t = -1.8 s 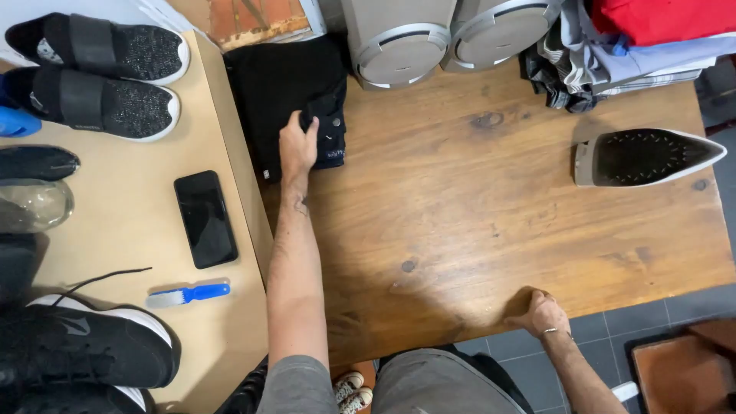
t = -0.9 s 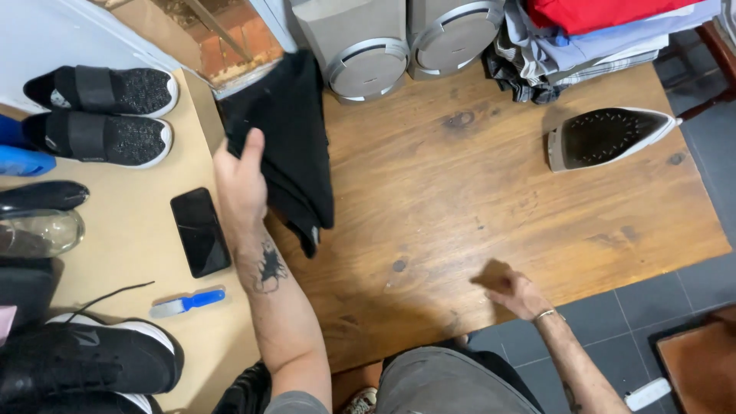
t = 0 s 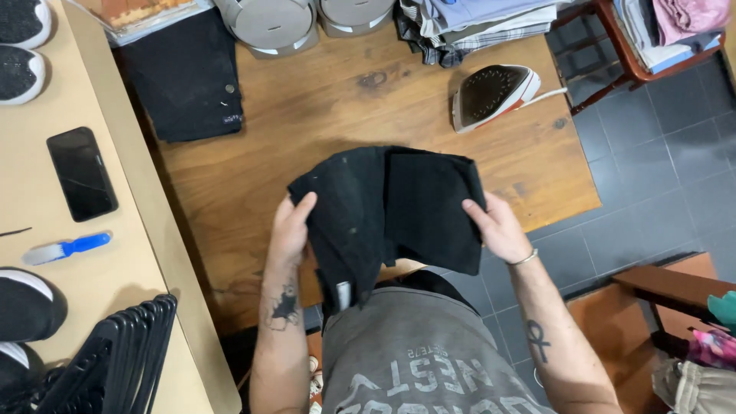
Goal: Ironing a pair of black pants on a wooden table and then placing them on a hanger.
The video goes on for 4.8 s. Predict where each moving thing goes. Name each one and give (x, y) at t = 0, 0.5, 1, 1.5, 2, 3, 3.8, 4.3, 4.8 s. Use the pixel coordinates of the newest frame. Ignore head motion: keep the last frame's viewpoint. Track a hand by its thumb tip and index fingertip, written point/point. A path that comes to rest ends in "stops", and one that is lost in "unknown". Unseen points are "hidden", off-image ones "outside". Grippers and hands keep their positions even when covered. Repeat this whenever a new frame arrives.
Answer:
black pants: (385, 213) (382, 220) (366, 224) (373, 215) (371, 215) (391, 208) stops
left hand: (311, 194)/(312, 181) (301, 228)/(280, 224) (276, 235)/(263, 233) (242, 245)/(211, 234) (316, 256)/(277, 236) (335, 264)/(310, 246) (351, 278)/(341, 268) (347, 288)/(341, 262) (348, 295)/(341, 269)
right hand: (464, 194)/(462, 207) (419, 227)/(437, 204) (443, 213)/(442, 198) (528, 204)/(535, 184) (465, 212)/(474, 197) (485, 198)/(496, 173) (490, 182)/(544, 149) (513, 171)/(575, 142) (547, 131)/(575, 114)

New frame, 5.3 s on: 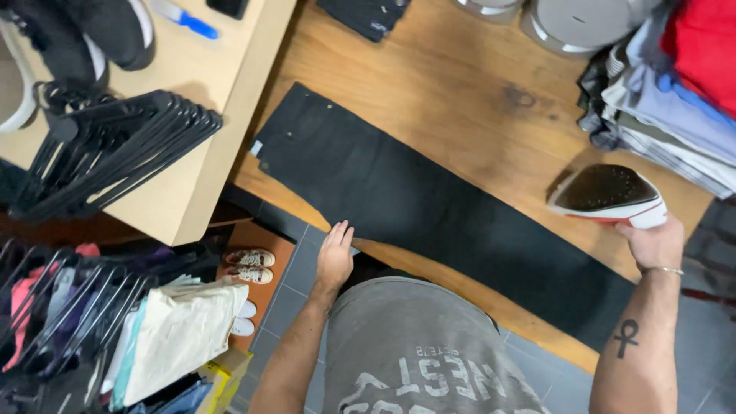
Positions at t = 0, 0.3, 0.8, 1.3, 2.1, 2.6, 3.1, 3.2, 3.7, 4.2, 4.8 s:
white and red iron: (607, 195) (587, 189) (349, 182) (327, 157) (362, 183) (424, 212) (450, 222) (460, 225) (468, 237) (482, 243) (525, 263)
left hand: (342, 249)/(351, 227) (341, 225)/(345, 210) (287, 154)/(293, 138) (288, 135)/(293, 125) (314, 146)/(291, 118) stops
right hand: (617, 225)/(633, 207) (606, 201)/(619, 190) (352, 181)/(360, 153) (334, 163)/(351, 143) (365, 200)/(375, 180) (423, 222)/(440, 199) (447, 232)/(465, 210) (462, 231)/(483, 212) (469, 248)/(489, 227) (483, 249)/(505, 231) (519, 264)/(549, 262)

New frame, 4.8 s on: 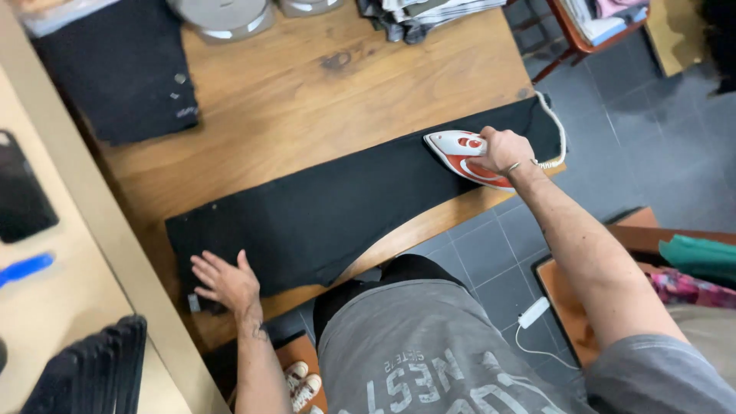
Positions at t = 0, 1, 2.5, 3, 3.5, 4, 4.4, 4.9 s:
white and red iron: (471, 156) (696, 108) (482, 130) (533, 118) (457, 159) (489, 146) (506, 146) (553, 123)
left hand: (243, 254)/(207, 255) (338, 199)/(335, 217) (303, 177)/(298, 216) stops
right hand: (467, 162)/(480, 140) (685, 128)/(720, 124) (497, 114)/(492, 123) (558, 100)/(558, 107) (463, 144)/(455, 148) (503, 130)/(497, 141) (524, 132)/(521, 142) (578, 109)/(576, 117)

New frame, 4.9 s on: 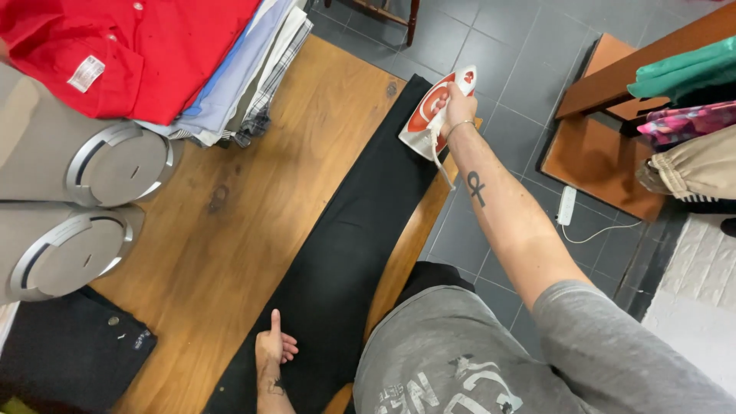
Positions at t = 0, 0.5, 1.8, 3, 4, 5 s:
white and red iron: (436, 113) (382, 182) (401, 142) (415, 158) (408, 162) (291, 406)
left hand: (275, 310)/(295, 344) (277, 308)/(298, 343) (276, 308)/(299, 336) (278, 314)/(303, 328) (339, 393)/(333, 391) outside
right hand: (448, 85)/(451, 94) (383, 163)/(388, 174) (403, 140)/(410, 146) (405, 146)/(410, 133) (401, 159)/(403, 144) outside/(273, 396)

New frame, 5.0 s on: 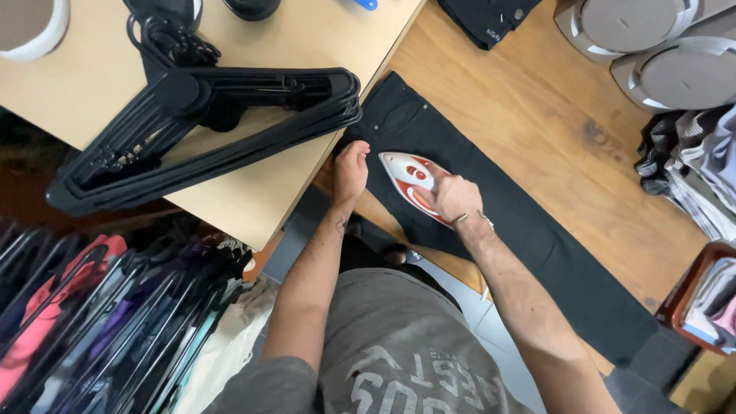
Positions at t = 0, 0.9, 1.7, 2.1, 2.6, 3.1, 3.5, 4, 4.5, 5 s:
white and red iron: (421, 186) (455, 204) (502, 230) (570, 269) (628, 335) (654, 373) outside outside (672, 229) (657, 219)
left hand: (360, 153)/(368, 147) (361, 151)/(371, 149) (382, 160)/(373, 147) (377, 167)/(368, 145) (368, 164)/(356, 146) (365, 163)/(354, 145) (374, 180)/(374, 168) (389, 206)/(394, 195) (405, 189)/(410, 179) (443, 139)/(453, 117)
right hand: (415, 189)/(427, 167) (444, 221)/(447, 199) (481, 240)/(490, 221) (550, 262)/(562, 255) (610, 318)/(613, 323) (643, 352)/(632, 363) (688, 388)/(697, 409) (726, 282)/(730, 283) (653, 249)/(668, 235) (655, 250)/(668, 235)

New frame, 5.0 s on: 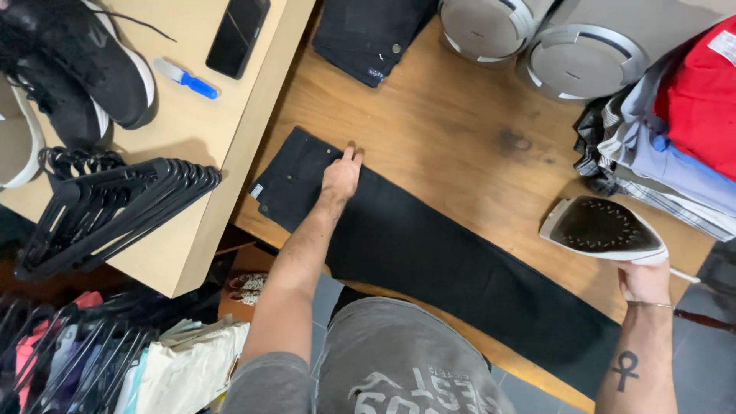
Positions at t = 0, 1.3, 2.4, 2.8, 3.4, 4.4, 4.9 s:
black pants: (431, 255) (452, 270) (438, 255) (437, 260) (428, 258) (381, 226) (381, 223)
left hand: (352, 178)/(361, 155) (324, 185)/(325, 179) (281, 207)/(286, 219) (281, 215)/(280, 221) (325, 200)/(326, 194) (389, 179)/(398, 171) (389, 180)/(398, 172)
right hand: (636, 265)/(649, 245) (631, 369)/(626, 356) (615, 373)/(618, 380) (624, 383)/(630, 397) (561, 319)/(565, 317) (405, 175)/(405, 174) (395, 170)/(395, 170)

